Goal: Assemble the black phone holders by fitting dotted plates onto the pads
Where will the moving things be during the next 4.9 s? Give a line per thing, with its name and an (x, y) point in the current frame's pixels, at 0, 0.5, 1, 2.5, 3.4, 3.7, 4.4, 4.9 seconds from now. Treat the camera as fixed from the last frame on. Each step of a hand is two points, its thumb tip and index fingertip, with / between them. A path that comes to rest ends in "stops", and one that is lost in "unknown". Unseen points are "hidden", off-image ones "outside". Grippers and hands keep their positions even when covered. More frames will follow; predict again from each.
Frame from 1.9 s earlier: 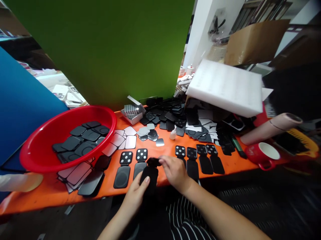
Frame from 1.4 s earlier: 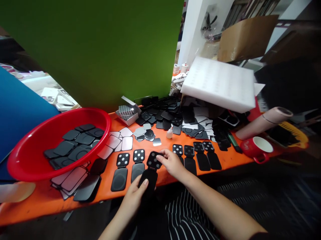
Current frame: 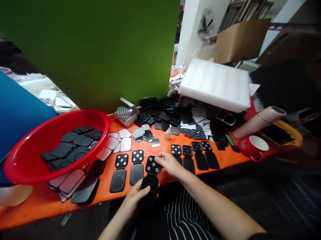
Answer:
black hinged phone holder with dotted plate: (151, 177) (140, 177) (158, 178) (159, 180) (160, 183) (160, 181) (158, 185) (157, 181)
thin silver metal tool: (198, 186) (198, 186) (197, 177) (169, 172) (163, 177) (165, 174) (168, 171) (162, 173)
left hand: (151, 185)/(154, 178) (146, 185)/(147, 178) (160, 181)/(160, 172) (161, 188)/(156, 175) (161, 190)/(160, 175) (162, 192)/(162, 176) (162, 186)/(165, 177) (160, 187)/(161, 175)
right hand: (154, 158)/(156, 160) (183, 196)/(182, 200) (196, 179)/(195, 183) (169, 175)/(169, 174) (165, 177)/(163, 183) (168, 174)/(165, 180) (170, 170)/(166, 178) (164, 171)/(162, 179)

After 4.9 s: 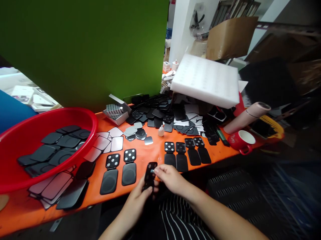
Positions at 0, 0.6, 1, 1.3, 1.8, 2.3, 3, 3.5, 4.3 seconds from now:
thin silver metal tool: (154, 171) (154, 170) (155, 167) (156, 164) (152, 168) (151, 169) (150, 170) hidden hidden
left hand: (152, 186)/(154, 174) (150, 183)/(152, 172) (149, 184)/(147, 167) (150, 185)/(145, 168) (148, 186)/(147, 168) (147, 188)/(148, 170) (148, 192)/(146, 171) (147, 191)/(147, 171) (147, 188)/(146, 173)
right hand: (157, 169)/(154, 177) (157, 166)/(153, 175) (153, 168)/(153, 173) (158, 160)/(152, 169) (156, 163)/(152, 173) (153, 169)/(152, 175) (153, 166)/(150, 175) (151, 170)/(151, 176) (151, 172)/(150, 179)

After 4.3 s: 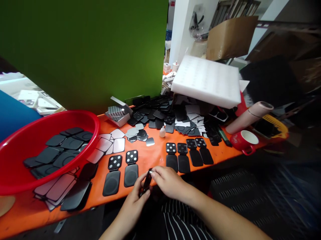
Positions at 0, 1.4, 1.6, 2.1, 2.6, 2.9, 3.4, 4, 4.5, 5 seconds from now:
black hinged phone holder with dotted plate: (146, 183) (145, 177) (145, 177) (148, 178) (148, 177) (148, 180) (149, 179) (148, 182) (143, 186) (147, 173)
thin silver metal tool: hidden (151, 180) (150, 179) (150, 180) (150, 179) (149, 178) (150, 179) (152, 175) (154, 171) (151, 170)
left hand: (150, 189)/(148, 173) (149, 186)/(145, 176) (148, 186)/(143, 179) (149, 187)/(146, 180) (149, 186)/(147, 180) (149, 185)/(148, 182) (149, 187)/(149, 181) (150, 192)/(149, 182) (144, 190)/(146, 175) (148, 180)/(149, 170)
right hand: (153, 173)/(152, 179) (150, 182)/(150, 184) (150, 182)/(150, 184) (152, 179)/(152, 186) (151, 180)/(151, 184) (151, 179)/(150, 185) (151, 178)/(152, 185) (151, 182)/(152, 187) (155, 173)/(152, 178) (154, 171)/(153, 174)

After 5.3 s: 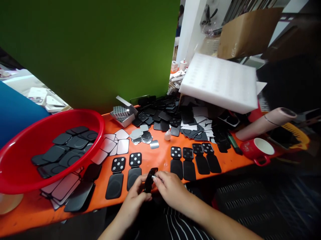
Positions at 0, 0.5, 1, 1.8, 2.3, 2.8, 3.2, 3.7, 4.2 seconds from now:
black hinged phone holder with dotted plate: (149, 181) (147, 184) (151, 182) (147, 181) (149, 181) (146, 191) (148, 182) (143, 194) (147, 183)
thin silver metal tool: (154, 177) (158, 170) (159, 174) (158, 183) (156, 184) (155, 185) (154, 186) stops
left hand: (150, 194)/(152, 180) (149, 193)/(154, 177) (152, 192)/(154, 175) (152, 186)/(151, 180) (153, 190)/(151, 187) (149, 187)/(151, 183) (150, 189)/(151, 185) (146, 187)/(149, 186) (147, 190)/(149, 185)
right hand: (156, 178)/(155, 183) (159, 170)/(159, 175) (160, 176)/(158, 180) (158, 182)/(156, 185) (157, 184)/(155, 189) (157, 182)/(155, 188) (157, 184)/(157, 190) (156, 185)/(154, 190) (155, 187)/(155, 189)

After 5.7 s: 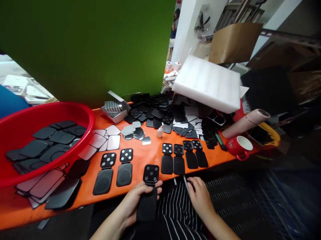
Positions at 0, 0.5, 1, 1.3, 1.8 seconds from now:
black hinged phone holder with dotted plate: (149, 189) (146, 194) (148, 187) (146, 183) (146, 178)
thin silver metal tool: (186, 183) (180, 186) stops
left hand: (153, 188)/(158, 181) (149, 203)/(154, 201) (150, 197)/(155, 192) (149, 193)/(153, 189) (145, 186)/(150, 181)
right hand: (187, 183)/(185, 182) (150, 169)/(150, 177) (153, 165)/(152, 172) (153, 162)/(152, 169) (154, 157)/(154, 165)

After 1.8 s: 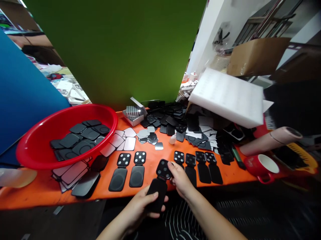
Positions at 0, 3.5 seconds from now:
right hand: (169, 163)/(167, 172) (152, 179)/(146, 177)

